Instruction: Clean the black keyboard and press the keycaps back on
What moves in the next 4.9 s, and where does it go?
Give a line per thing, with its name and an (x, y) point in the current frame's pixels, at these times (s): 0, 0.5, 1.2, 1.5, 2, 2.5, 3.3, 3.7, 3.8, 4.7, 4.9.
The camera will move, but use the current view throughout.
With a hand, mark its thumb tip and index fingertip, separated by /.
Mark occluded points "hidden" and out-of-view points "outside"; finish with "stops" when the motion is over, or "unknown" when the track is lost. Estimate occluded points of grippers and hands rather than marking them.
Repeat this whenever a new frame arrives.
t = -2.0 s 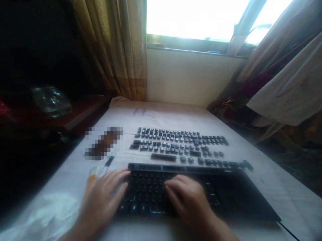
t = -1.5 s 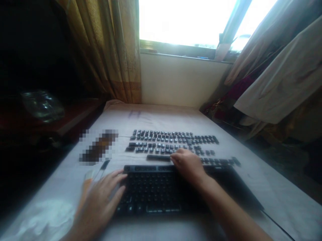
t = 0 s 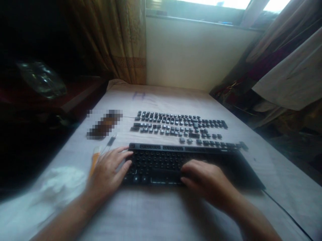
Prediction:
left hand: (128, 161)/(132, 154) (146, 183)/(151, 175) (148, 180)/(153, 175) (148, 181)/(152, 176) (148, 181)/(152, 176) (150, 182)/(153, 176) (149, 181)/(153, 176) (150, 181)/(152, 178) (150, 181)/(152, 178) (149, 177)/(152, 177) (148, 175)/(151, 177)
right hand: (186, 176)/(183, 174) (187, 182)/(182, 181) (186, 182)/(179, 180) (187, 181)/(179, 180) (187, 180)/(180, 180) (188, 182)/(181, 179) (187, 183)/(181, 180) (187, 183)/(180, 181) (187, 184)/(180, 182) (186, 178)/(181, 180) (184, 175)/(181, 181)

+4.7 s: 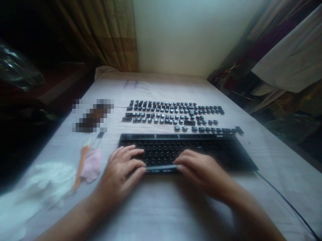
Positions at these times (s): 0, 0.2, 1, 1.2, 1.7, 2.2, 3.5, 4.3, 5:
right hand: (179, 166)/(174, 168) (178, 163)/(175, 169) (178, 164)/(171, 163) (179, 166)/(171, 162) (180, 169)/(172, 166) (179, 170)/(171, 168) (178, 168)/(176, 174) (181, 165)/(176, 162) (180, 169)/(175, 168)

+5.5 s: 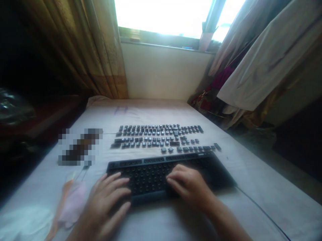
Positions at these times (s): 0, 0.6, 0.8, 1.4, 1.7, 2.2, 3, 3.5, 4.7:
small black keycap: (164, 151) (164, 151) (164, 151) (164, 148) (175, 174) (175, 191) (173, 192) stops
left hand: (124, 203)/(129, 191) (125, 203)/(129, 188) (126, 204)/(129, 187) (126, 203)/(129, 185) (126, 203)/(130, 185) (164, 214)/(167, 199) (168, 215)/(171, 195) (169, 215)/(172, 196) (168, 211)/(171, 196)
right hand: (169, 178)/(166, 182) (169, 149)/(166, 149) (166, 151)/(164, 147) (167, 150)/(166, 148) (177, 177)/(174, 173) (178, 193)/(174, 190) stops

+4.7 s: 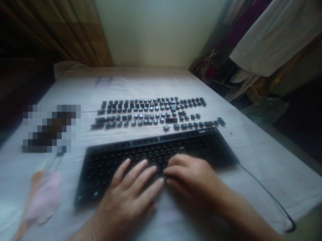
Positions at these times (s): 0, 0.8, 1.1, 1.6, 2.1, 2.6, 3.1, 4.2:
black keyboard: (160, 161) (160, 161) (160, 161) (160, 161) (158, 162) (152, 166) (151, 165) (145, 167)
small black keycap: (165, 177) (164, 178) (163, 178) (154, 183) stops
left hand: (160, 198)/(163, 182) (160, 198)/(163, 181) (160, 197)/(163, 181) (156, 192)/(162, 182) (146, 189)/(162, 182) (135, 192)/(149, 186) (129, 194)/(141, 186) (126, 198)/(141, 186)
right hand: (169, 176)/(165, 175) (168, 175)/(163, 177) (167, 176)/(163, 178) (195, 140)/(191, 137) (213, 132)/(212, 126) (213, 132)/(207, 127) (213, 131)/(207, 128) (167, 129)/(163, 127)

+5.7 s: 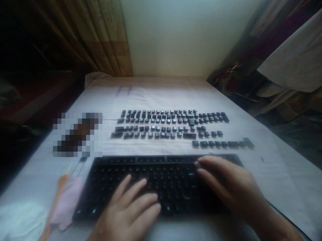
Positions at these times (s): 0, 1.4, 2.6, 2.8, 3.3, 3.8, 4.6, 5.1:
small black keycap: (198, 165) (188, 194) (179, 210) (179, 210) (179, 209) stops
left hand: (150, 215)/(159, 209) (154, 227)/(167, 215) (167, 233)/(178, 219) (167, 235)/(177, 219) (167, 231)/(177, 218) (167, 231)/(178, 217) (166, 231)/(178, 216) (169, 232)/(177, 216)
right hand: (202, 168)/(197, 162) (192, 194)/(185, 192) (178, 212)/(177, 210) (180, 211)/(176, 209) (183, 209)/(186, 211) (183, 210)/(187, 213) (183, 211)/(187, 214) (182, 211)/(185, 213)

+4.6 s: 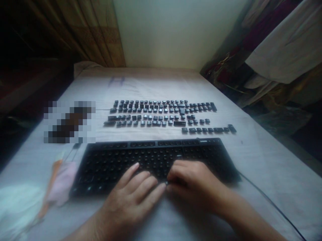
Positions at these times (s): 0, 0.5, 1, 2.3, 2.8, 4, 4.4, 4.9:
small black keycap: (185, 131) (185, 131) (185, 131) (185, 131) (185, 131) (184, 133) (179, 177) (177, 180)
left hand: (154, 198)/(164, 187) (156, 199)/(164, 188) (155, 199)/(164, 188) (154, 198)/(163, 189) (154, 197)/(163, 188) (151, 195)/(163, 187) (156, 204)/(166, 193) (166, 203)/(176, 191)
right hand: (170, 185)/(173, 186) (170, 185)/(171, 186) (169, 180)/(171, 184) (187, 150)/(185, 155) (194, 136)/(189, 138) (188, 137)/(185, 135) (183, 180)/(179, 177) (181, 182)/(176, 180)

